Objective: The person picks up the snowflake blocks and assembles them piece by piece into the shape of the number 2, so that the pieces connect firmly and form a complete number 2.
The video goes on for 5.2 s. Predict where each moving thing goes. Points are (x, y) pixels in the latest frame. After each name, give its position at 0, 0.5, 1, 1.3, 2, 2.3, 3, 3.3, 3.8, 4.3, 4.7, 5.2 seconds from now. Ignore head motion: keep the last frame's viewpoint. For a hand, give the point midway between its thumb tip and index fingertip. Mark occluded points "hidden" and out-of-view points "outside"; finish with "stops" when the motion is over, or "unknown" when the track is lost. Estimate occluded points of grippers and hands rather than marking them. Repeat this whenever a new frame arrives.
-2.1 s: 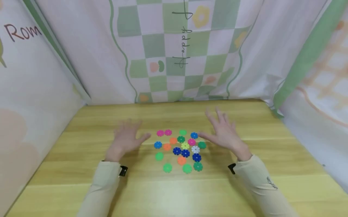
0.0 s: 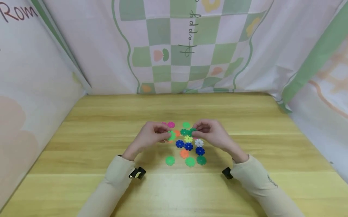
light green snowflake block: (171, 136) (175, 136) (176, 138) (176, 137) (177, 133) (177, 135) (175, 134) (172, 134) (166, 132) stops
dark green snowflake block: (192, 132) (184, 133) (182, 136) (182, 135) (183, 131) (183, 133) (182, 133) (180, 133) (174, 132) stops
dark blue snowflake block: (200, 151) (200, 151) (200, 151) (200, 151) (200, 151) (200, 151) (200, 151) (200, 151) (200, 151) (197, 151) (198, 152) (192, 136)
left hand: (179, 134) (181, 133) (182, 135) (183, 134) (188, 135) (191, 138) (190, 137) (188, 137) (183, 134) stops
right hand: (200, 133) (192, 136) (190, 138) (191, 137) (192, 134) (192, 134) (191, 136) (194, 133) (205, 146) (204, 152) (206, 150) (203, 134)

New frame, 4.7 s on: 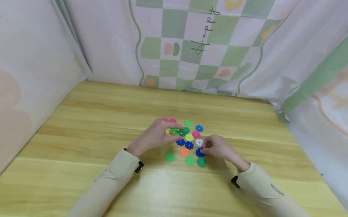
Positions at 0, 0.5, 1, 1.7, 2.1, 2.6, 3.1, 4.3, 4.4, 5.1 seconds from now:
light green snowflake block: (173, 131) (174, 132) (173, 132) hidden hidden (172, 136) (173, 134) (174, 139) (173, 138) (171, 137)
dark blue snowflake block: (200, 153) (197, 135) (191, 131) (190, 131) (189, 132) (190, 134) (189, 133) (186, 136) (185, 135) (182, 134)
left hand: (190, 135) (190, 134) (189, 134) (188, 131) (188, 132) (189, 136) (190, 134) (196, 139) (195, 137) (191, 136)
right hand: (209, 151) (209, 135) (203, 133) (201, 133) (200, 133) (198, 135) (198, 134) (197, 136) (198, 135) (206, 159)

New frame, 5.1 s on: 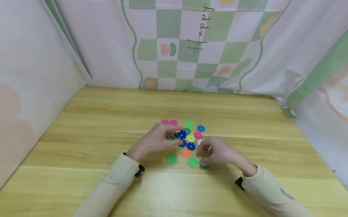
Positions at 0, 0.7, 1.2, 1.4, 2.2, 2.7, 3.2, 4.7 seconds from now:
light green snowflake block: (170, 139) (170, 140) (171, 146) (171, 146) (170, 139) hidden hidden (162, 147)
dark green snowflake block: (175, 137) (175, 138) hidden hidden hidden (174, 138) (175, 136) (166, 142)
dark blue snowflake block: (182, 135) (182, 136) (182, 134) (181, 133) (181, 135) (183, 134) (184, 132) (173, 135)
dark green snowflake block: (204, 163) (203, 162) (194, 141) (191, 137) (189, 137) (190, 136) (191, 133) (181, 133)
right hand: (207, 160) (210, 162) (204, 141) (200, 138) (196, 137) (198, 136) (198, 133) (207, 142)

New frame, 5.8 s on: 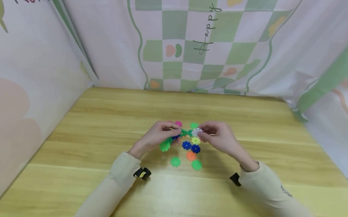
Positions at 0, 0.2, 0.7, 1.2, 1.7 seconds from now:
light green snowflake block: (165, 146) (165, 146) (167, 147) (169, 150) (169, 153)
dark green snowflake block: (169, 140) (169, 141) (171, 142) (172, 146) (172, 148)
white snowflake block: (197, 133) (193, 134) (192, 134) (192, 138) (190, 137)
left hand: (189, 132) (189, 132) (190, 133) (192, 138) (196, 137)
right hand: (205, 133) (200, 134) (200, 134) (200, 137) (199, 137)

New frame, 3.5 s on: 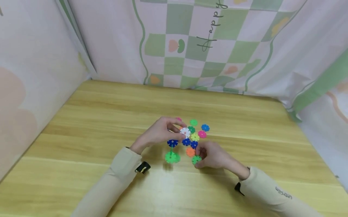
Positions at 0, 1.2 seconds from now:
light green snowflake block: (196, 160) (193, 133)
right hand: (204, 161) (201, 134)

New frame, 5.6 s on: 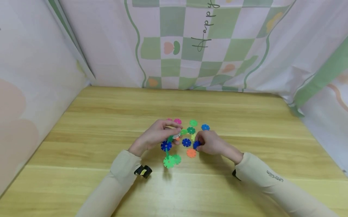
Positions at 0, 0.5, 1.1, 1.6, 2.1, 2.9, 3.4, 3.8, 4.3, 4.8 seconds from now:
light green snowflake block: (169, 162) (168, 161) (168, 162) (168, 162) (167, 161) (168, 159) (172, 160) (176, 163) (181, 167) (181, 169)
dark green snowflake block: (167, 154) (166, 154) (167, 154) (167, 155) (166, 154) (167, 152) (170, 154) (173, 156) (177, 161) (177, 164)
dark blue snowflake block: (166, 146) (165, 146) (165, 146) (166, 146) (165, 146) (166, 143) (169, 145) (170, 148) (173, 153) (173, 157)
dark green snowflake block: (170, 139) (170, 139) (169, 139) (170, 141) (170, 141) (171, 140) (172, 139) (173, 141) (175, 145) (175, 148)
dark blue snowflake block: (197, 145) (197, 135) (193, 131) (191, 133) stops
left hand: (189, 129) (189, 130) (188, 130) (188, 132) (190, 131) (191, 129) (191, 129) (193, 131) (196, 131) (197, 134)
right hand: (203, 145) (203, 135) (199, 131) (197, 132) (198, 134) (198, 132) stops

